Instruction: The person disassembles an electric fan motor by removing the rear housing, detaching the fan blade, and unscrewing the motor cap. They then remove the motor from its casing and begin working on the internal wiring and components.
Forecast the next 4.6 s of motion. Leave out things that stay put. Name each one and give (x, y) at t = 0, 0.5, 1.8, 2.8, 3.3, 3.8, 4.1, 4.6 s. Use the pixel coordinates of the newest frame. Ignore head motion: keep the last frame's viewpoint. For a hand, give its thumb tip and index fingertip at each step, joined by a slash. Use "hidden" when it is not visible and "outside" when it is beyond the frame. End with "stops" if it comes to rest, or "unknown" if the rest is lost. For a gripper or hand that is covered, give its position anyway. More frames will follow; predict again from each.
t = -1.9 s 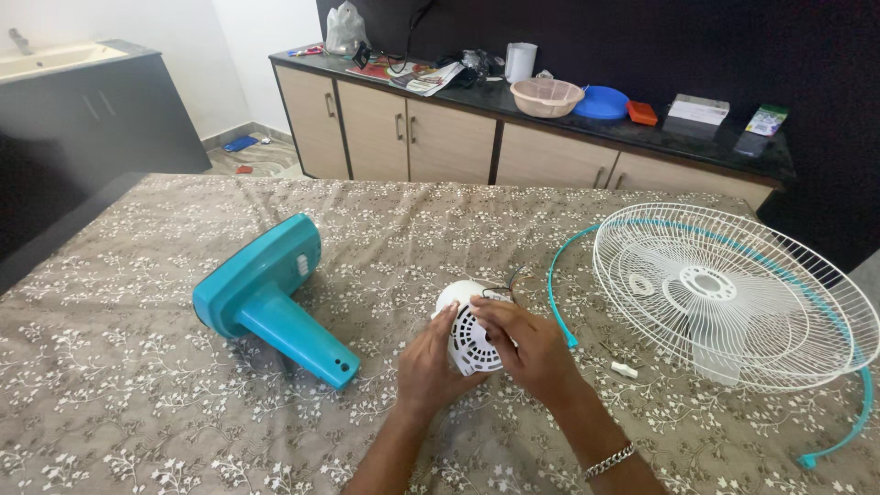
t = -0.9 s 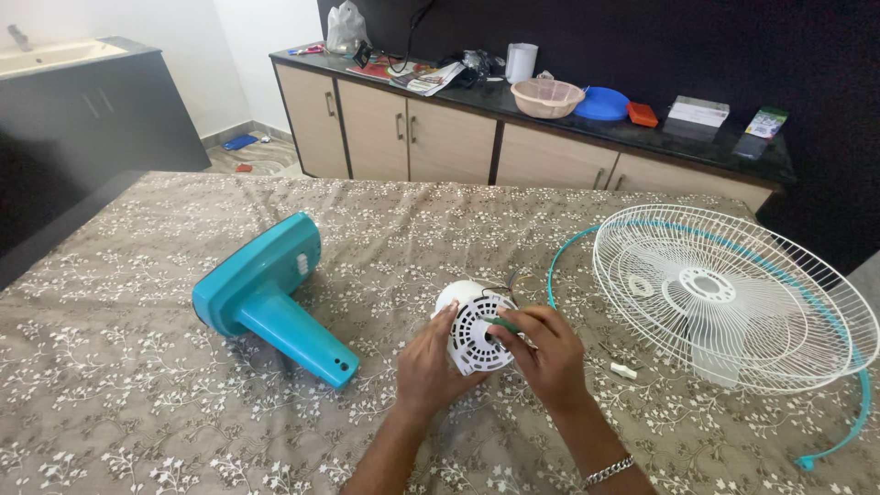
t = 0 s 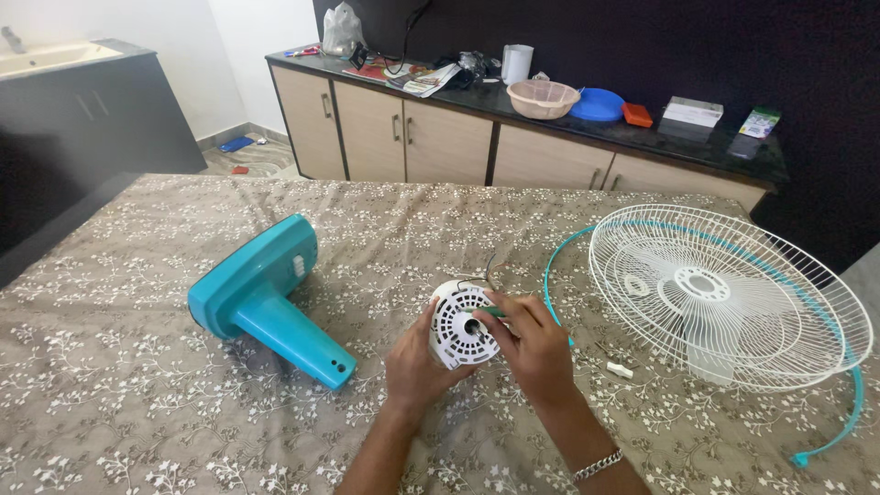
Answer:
right hand: (479, 316)/(487, 289) (470, 328)/(461, 296) (457, 325)/(458, 294) (465, 330)/(453, 311) (461, 338)/(450, 323) (468, 329)/(462, 311) stops

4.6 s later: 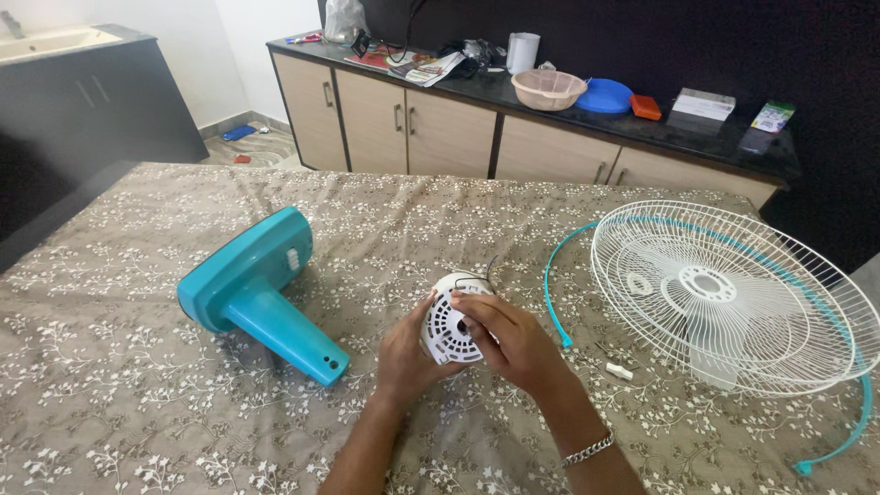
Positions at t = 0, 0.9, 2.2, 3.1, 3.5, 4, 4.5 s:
white round vented motor cap: (452, 329) (457, 324) (475, 347) (478, 348) (478, 347) (468, 345) (480, 358)
white cylindrical motor casing: (458, 282) (453, 283) (464, 295) (456, 293) (454, 290) (475, 291) (475, 296)
green-handled screwdriver: hidden hidden (513, 322) (494, 267) (484, 270) (500, 306) (501, 305)
left hand: (470, 362)/(432, 294) (471, 364)/(432, 292) (457, 373)/(475, 318) (467, 339)/(469, 317) (478, 350)/(471, 316) (478, 358)/(472, 313) (485, 367)/(482, 345)
right hand: (465, 327)/(456, 303) (470, 323)/(463, 310) (530, 294)/(516, 304) (486, 265)/(488, 248) (474, 264)/(468, 265) (499, 313)/(487, 312) (496, 307)/(487, 321)

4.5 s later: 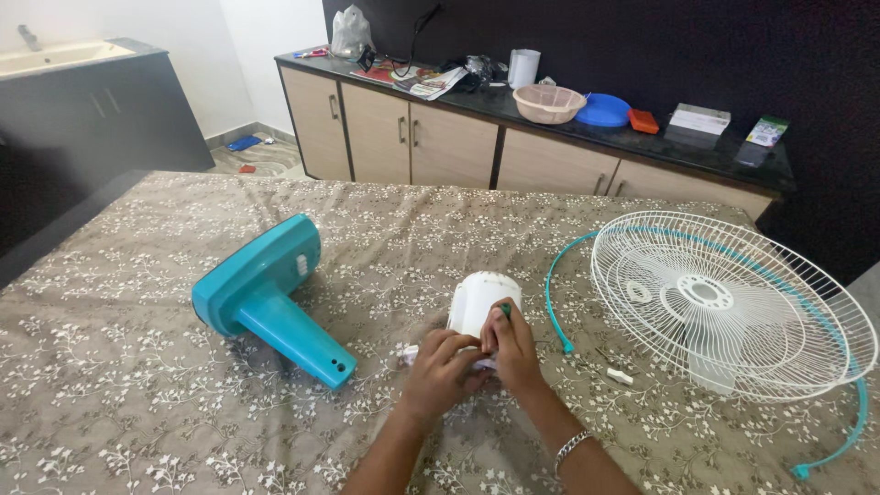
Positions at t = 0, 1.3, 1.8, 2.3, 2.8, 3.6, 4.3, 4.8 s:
white round vented motor cap: (484, 363) (492, 357) (493, 356) (487, 343) (499, 353) (499, 359) (497, 367) (483, 370)
white cylindrical motor casing: (480, 301) (476, 304) (490, 306) (494, 306) (500, 304) (495, 300) (476, 300) (482, 308)
green-handled screwdriver: (505, 311) (509, 281) (539, 288) (524, 361) (598, 364) (541, 326) (501, 315) (511, 370)
left hand: (489, 372)/(487, 350) (484, 352)/(474, 349) (486, 357)/(475, 353) (491, 372)/(485, 359) (495, 362)/(498, 321) (493, 359)/(480, 328) (482, 362)/(481, 349) (479, 387)/(475, 365)
right hand: (500, 312)/(491, 326) (506, 277)/(495, 298) (558, 253)/(543, 271) (498, 362)/(491, 358) (576, 367)/(578, 365) (523, 323)/(515, 309) (490, 316)/(483, 298) (491, 401)/(496, 369)

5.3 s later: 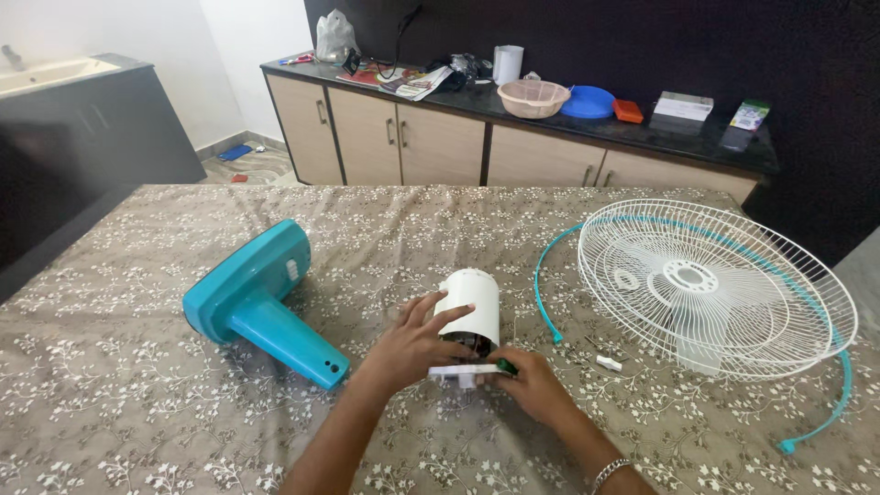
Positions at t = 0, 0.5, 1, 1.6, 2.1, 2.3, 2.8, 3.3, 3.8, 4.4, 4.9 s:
white round vented motor cap: (466, 371) (470, 370) (487, 369) (509, 344) (555, 331) (551, 313) (523, 324) (485, 341) (511, 320) (687, 302) (693, 321)
white cylindrical motor casing: (469, 302) (476, 301) (458, 281) (452, 273) stops
metal fan motor with wires: (469, 342) (479, 343) (445, 314) (440, 301) (432, 302) stops
green-handled screwdriver: (505, 367) (515, 363) (537, 356) (556, 341) (601, 330) (601, 331) (567, 343) (516, 376) (539, 362) (699, 317) (620, 307)
left hand: (449, 364)/(467, 357) (466, 363)/(492, 350) (419, 326)/(430, 316) (420, 306)/(431, 305) (471, 339)/(481, 317) (517, 365)/(498, 311) (468, 352)/(447, 350) (472, 344)/(453, 310) (446, 321)/(438, 317) (456, 333)/(416, 307) (412, 297)/(408, 295)
right hand: (489, 381)/(486, 366) (490, 373)/(490, 361) (514, 362)/(512, 345) (535, 339)/(537, 322) (583, 323)/(575, 311) (583, 323)/(579, 313) (537, 334)/(542, 327) (508, 385)/(504, 371) (525, 364)/(525, 355) (674, 334)/(692, 326) (592, 308)/(600, 317)

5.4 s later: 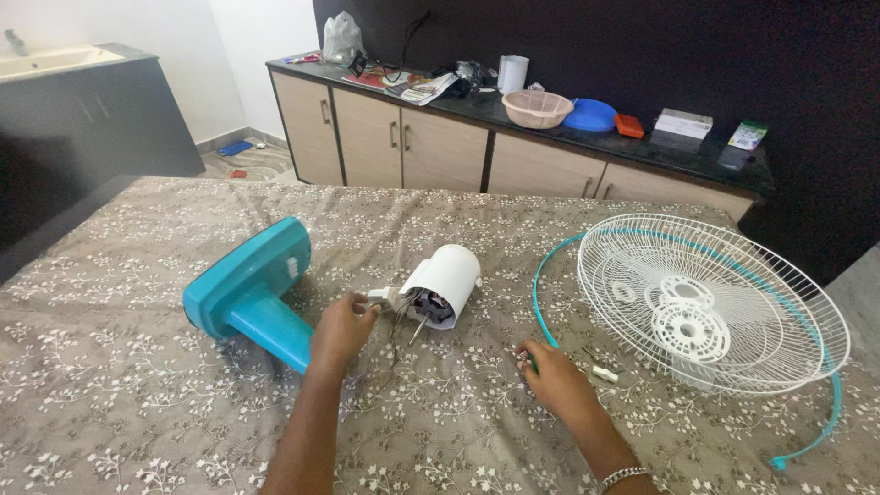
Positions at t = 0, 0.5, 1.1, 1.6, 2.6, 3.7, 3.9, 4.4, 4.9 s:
white cylindrical motor casing: (445, 281) (450, 274) (457, 279) (475, 306) (457, 341) (451, 359) (446, 363) (448, 354) (485, 340)
metal fan motor with wires: (430, 308) (436, 300) (446, 306) (448, 339) (414, 366) (397, 366) (389, 368) (390, 354) (413, 359)
left hand: (377, 309)/(362, 302) (461, 321)/(414, 267) (462, 330)/(434, 274) (464, 362)/(451, 302) (393, 320)/(410, 321) (384, 329)/(411, 324) (381, 328)/(411, 326) (390, 314)/(407, 317) (379, 323)/(380, 308)
right hand: (524, 368)/(522, 356) (514, 373)/(529, 354) (487, 356)/(504, 346) (496, 308)/(519, 304) (476, 339)/(502, 306) (497, 347)/(482, 317) (475, 414)/(474, 316) (470, 390)/(487, 312) (506, 366)/(521, 298)

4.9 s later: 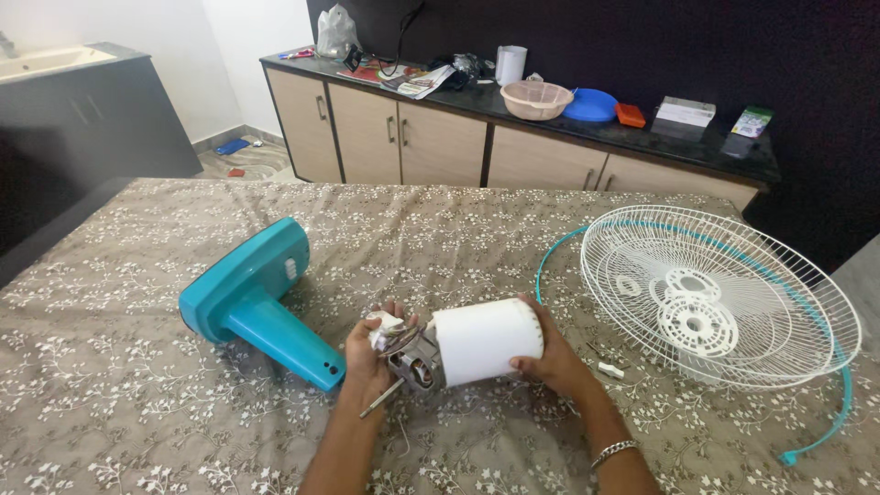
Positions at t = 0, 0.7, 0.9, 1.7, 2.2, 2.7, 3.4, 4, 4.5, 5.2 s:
white cylindrical motor casing: (487, 340) (673, 259) (667, 271) (665, 284) stops
left hand: (379, 324)/(380, 309) (373, 331)/(364, 314) (376, 332)/(371, 312) (369, 326)/(376, 321) (382, 334)/(382, 319) (385, 332)/(379, 315) (390, 324)/(379, 312) (425, 315)/(414, 298) (431, 320)/(425, 303) (432, 320)/(424, 321)
right hand: (508, 366)/(522, 296) (651, 293)/(727, 266) (640, 301)/(707, 260) (409, 380)/(410, 350) (447, 304)/(442, 307) (486, 269)/(489, 258) (465, 349)/(483, 337) (466, 352)/(473, 340) (468, 360)/(476, 346) (470, 358)/(480, 367)

